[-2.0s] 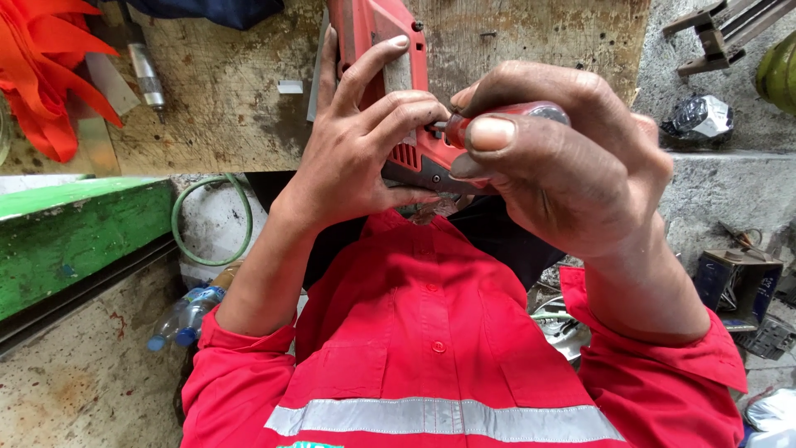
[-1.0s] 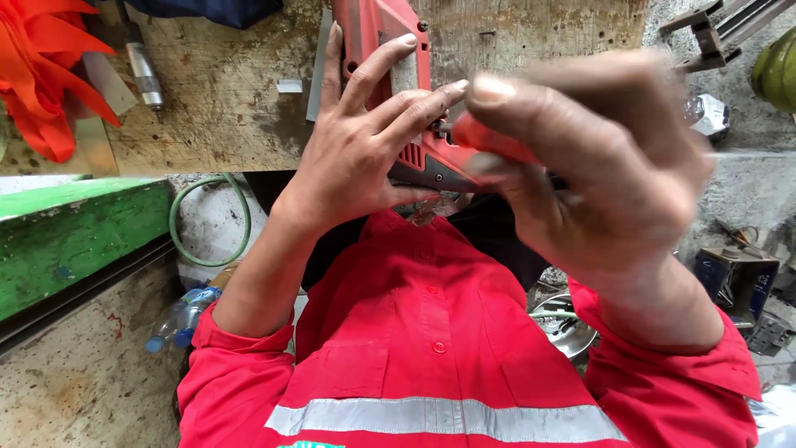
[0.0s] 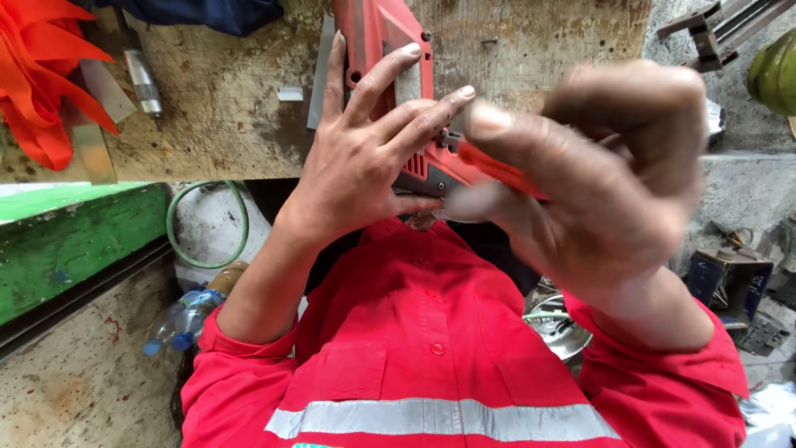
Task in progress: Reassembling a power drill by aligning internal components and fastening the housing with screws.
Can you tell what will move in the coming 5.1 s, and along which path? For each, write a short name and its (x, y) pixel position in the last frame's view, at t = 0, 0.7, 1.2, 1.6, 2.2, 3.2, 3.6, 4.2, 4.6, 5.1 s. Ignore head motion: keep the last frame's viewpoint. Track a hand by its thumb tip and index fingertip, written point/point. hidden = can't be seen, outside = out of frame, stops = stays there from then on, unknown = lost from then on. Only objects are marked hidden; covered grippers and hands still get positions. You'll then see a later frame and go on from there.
red power drill: (408, 90) (409, 89) (409, 116) (413, 111) (410, 100) (412, 99) (411, 101) (412, 100) (416, 102) (414, 109)
red-handled screwdriver: (498, 165) (504, 141) (503, 152) (498, 150) (510, 134) (509, 139) (503, 156) (515, 135) (517, 137) (486, 239)
left hand: (463, 205)/(469, 91) (463, 212)/(457, 92) (436, 162)/(326, 64) (450, 168)/(348, 59) (446, 171)/(345, 58) (409, 189)/(391, 94) (418, 188)/(392, 106) (419, 184)/(389, 107) (423, 185)/(391, 108) (392, 155)/(393, 99)
right hand: (463, 166)/(505, 111) (484, 165)/(509, 97) (478, 162)/(528, 93) (503, 176)/(537, 81) (505, 142)/(527, 87) (502, 144)/(538, 87) (490, 161)/(529, 103) (499, 148)/(542, 84) (488, 150)/(549, 96) (468, 238)/(545, 253)

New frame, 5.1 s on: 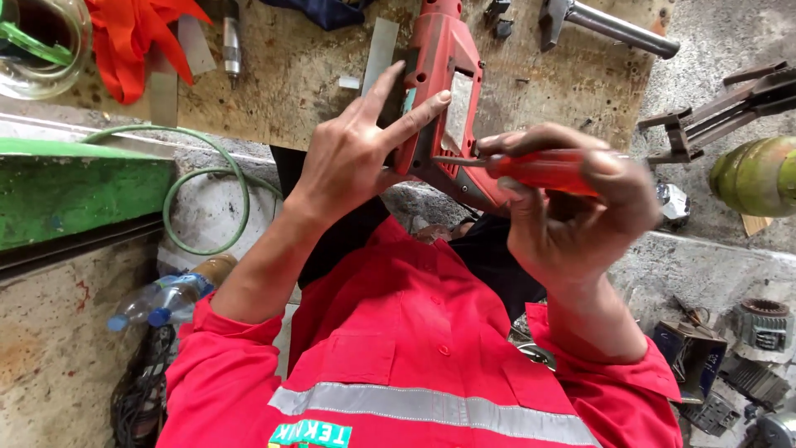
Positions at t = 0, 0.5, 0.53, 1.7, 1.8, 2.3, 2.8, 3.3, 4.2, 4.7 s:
red power drill: (453, 112) (449, 105) (447, 106) (446, 105) (447, 102) (442, 99) stops
red-handled screwdriver: (535, 169) (558, 47) (546, 43) outside outside outside (442, 5) (459, 5) outside (467, 5)
left hand: (423, 151)/(440, 98) (414, 150)/(429, 127) (412, 149)/(429, 128) (412, 146)/(435, 129) (412, 146)/(436, 128) (415, 147)/(435, 126) (412, 140)/(435, 122) stops
right hand: (513, 179)/(587, 167) (539, 59)/outside (526, 58)/outside outside (457, 7)/outside outside (443, 10)/outside (439, 10)/outside (445, 13)/outside (438, 8)/outside

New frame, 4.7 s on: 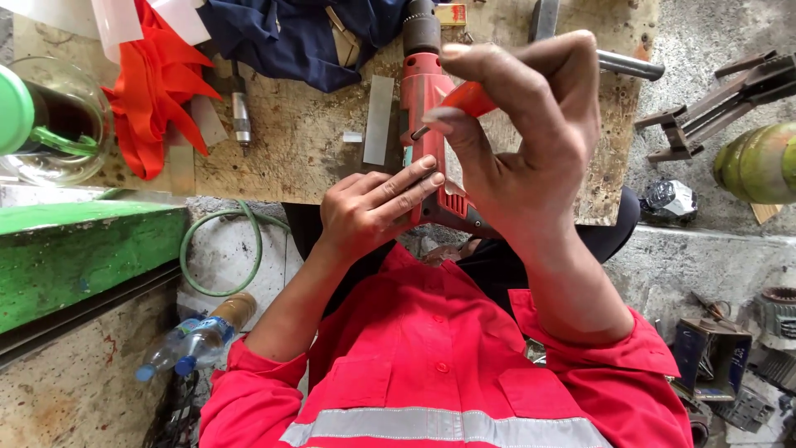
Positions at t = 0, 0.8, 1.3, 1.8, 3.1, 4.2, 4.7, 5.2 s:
red power drill: (443, 149) (445, 153) (444, 150) (439, 152) (454, 152) (465, 157) stops
red-handled screwdriver: (463, 102) (471, 105) (454, 98) (450, 101) (606, 80) (568, 66) (583, 53) (579, 54)
left hand: (416, 189)/(441, 177) (418, 190)/(440, 177) (414, 189)/(441, 177) (417, 192)/(440, 177) (484, 148)/(478, 108) (508, 117)/(495, 84) (500, 100)/(488, 108) (495, 102)/(483, 98)
right hand: (437, 107)/(460, 42) (435, 112)/(464, 43) (454, 100)/(461, 38) (449, 89)/(435, 62) (591, 87)/(650, 33) (551, 61)/(566, 14) (578, 50)/(591, 0) (555, 57)/outside

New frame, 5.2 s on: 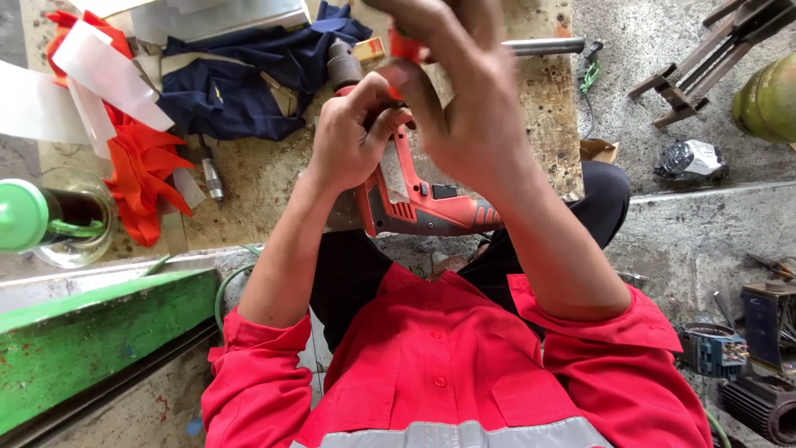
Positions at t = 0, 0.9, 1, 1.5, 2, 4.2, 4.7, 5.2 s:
red power drill: (391, 164) (266, 256) (294, 237) (389, 176) (383, 175) stops
red-handled screwdriver: (403, 52) (396, 66) (395, 68) (391, 75) (417, 54) hidden (366, 90) hidden
left hand: (405, 109)/(393, 108) (203, 220)/(204, 239) (248, 186)/(240, 190) (404, 107)/(401, 116) (404, 107)/(410, 101) (390, 102)/(393, 108) (388, 108)/(383, 115) (392, 107)/(381, 121)

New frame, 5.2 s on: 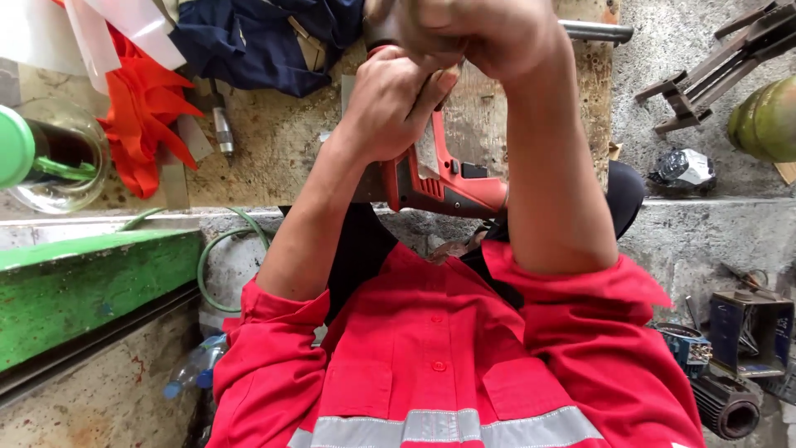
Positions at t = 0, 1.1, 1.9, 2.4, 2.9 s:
red-handled screwdriver: hidden (441, 51) (449, 51) (456, 53) (446, 78)
left hand: (450, 74)/(428, 89) (443, 84)/(426, 109) (454, 91)/(442, 93) (443, 92)/(431, 106) (452, 90)/(434, 104)
right hand: (426, 13)/(448, 27) outside/(427, 49) (450, 6)/(436, 39) (457, 3)/(443, 41) (438, 16)/(435, 66)

